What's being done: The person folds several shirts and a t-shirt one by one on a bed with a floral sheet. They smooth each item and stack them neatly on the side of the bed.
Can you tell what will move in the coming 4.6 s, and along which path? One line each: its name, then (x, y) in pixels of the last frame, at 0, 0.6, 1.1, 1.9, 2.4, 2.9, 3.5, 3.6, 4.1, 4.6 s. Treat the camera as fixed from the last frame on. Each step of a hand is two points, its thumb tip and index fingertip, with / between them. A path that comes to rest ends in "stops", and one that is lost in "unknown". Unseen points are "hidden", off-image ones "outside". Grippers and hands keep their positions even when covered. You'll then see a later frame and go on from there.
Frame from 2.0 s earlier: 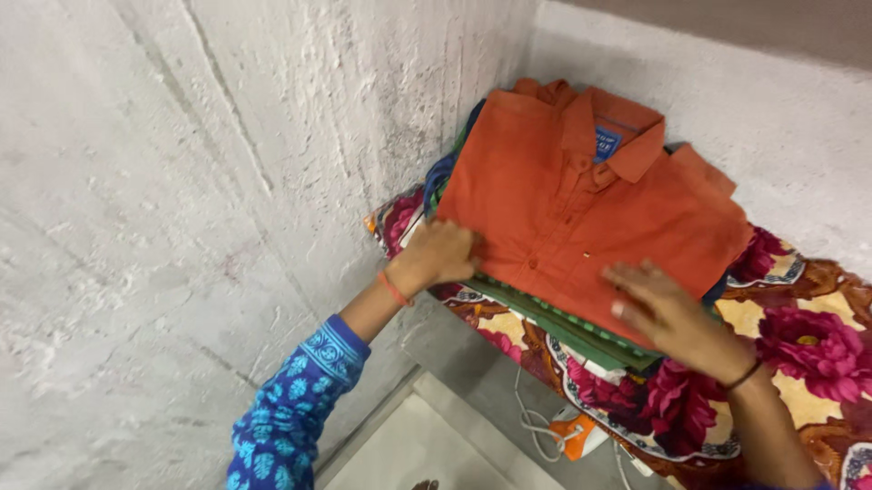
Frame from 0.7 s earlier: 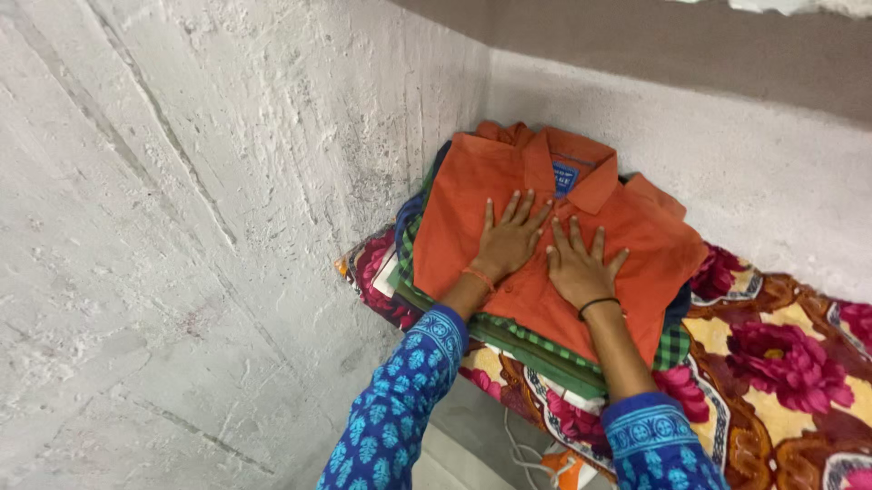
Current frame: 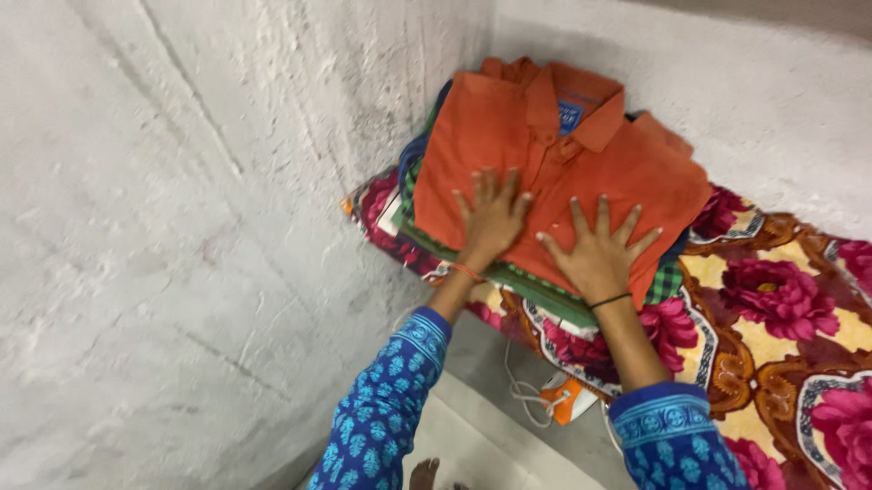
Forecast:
left hand: (528, 196)/(509, 167) (523, 250)/(513, 216) (511, 291)/(498, 253) (470, 426)/(462, 387) outside outside outside outside outside outside
right hand: (541, 240)/(575, 201) (529, 274)/(549, 236) (511, 313)/(525, 274) (475, 427)/(468, 382) outside outside outside outside outside outside

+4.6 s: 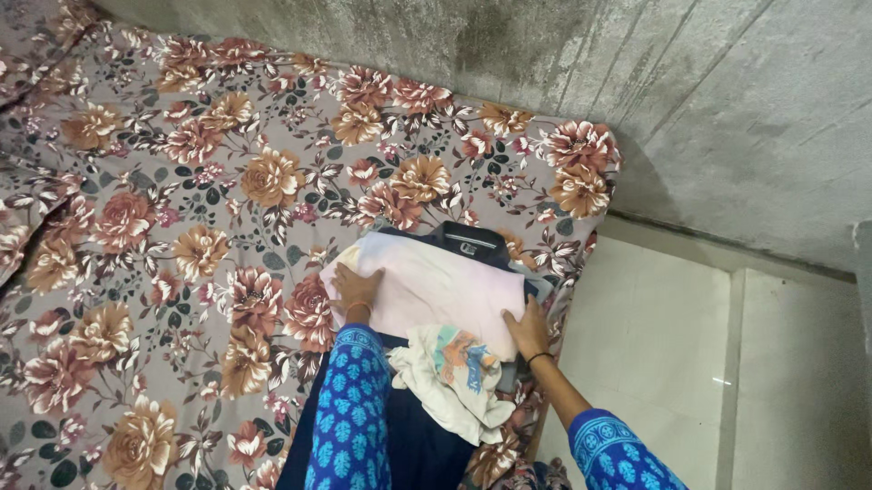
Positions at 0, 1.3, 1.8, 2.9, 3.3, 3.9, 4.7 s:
pale pink folded garment: (429, 289) (454, 284) (556, 273) outside outside outside outside
left hand: (385, 272)/(338, 263) (398, 247)/(381, 228) (471, 217)/(466, 195) outside outside outside outside
right hand: (504, 310)/(533, 292) (516, 294)/(526, 284) (652, 277)/(658, 267) outside outside outside outside

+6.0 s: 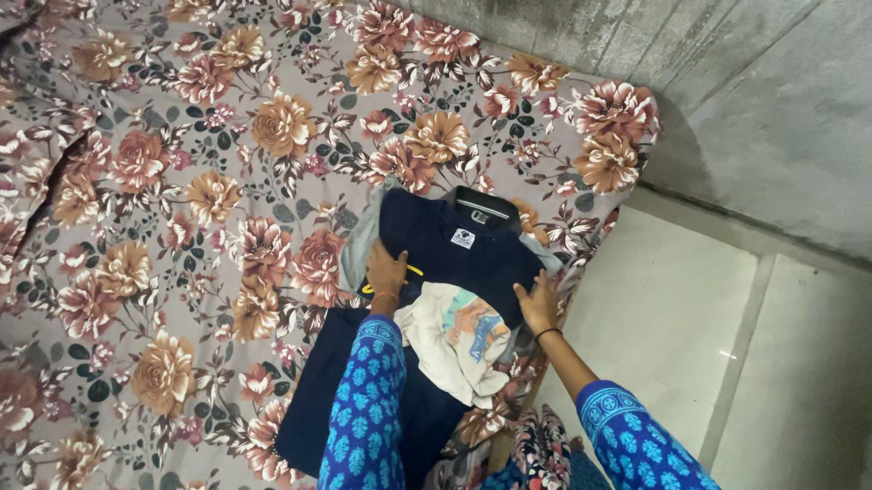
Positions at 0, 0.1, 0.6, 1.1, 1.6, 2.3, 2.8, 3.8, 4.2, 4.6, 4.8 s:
navy t-shirt with yellow lettering: (454, 259) (455, 258) (457, 253) (505, 248) (690, 271) outside outside outside stops
left hand: (407, 252)/(377, 237) (412, 251)/(379, 239) (427, 240)/(399, 234) (458, 214)/(454, 196) (678, 188)/(678, 191) outside outside outside outside outside outside
right hand: (515, 283)/(544, 264) (508, 276)/(536, 270) (502, 281)/(514, 269) (563, 260)/(572, 238) (754, 285)/(737, 270) outside outside outside outside outside outside

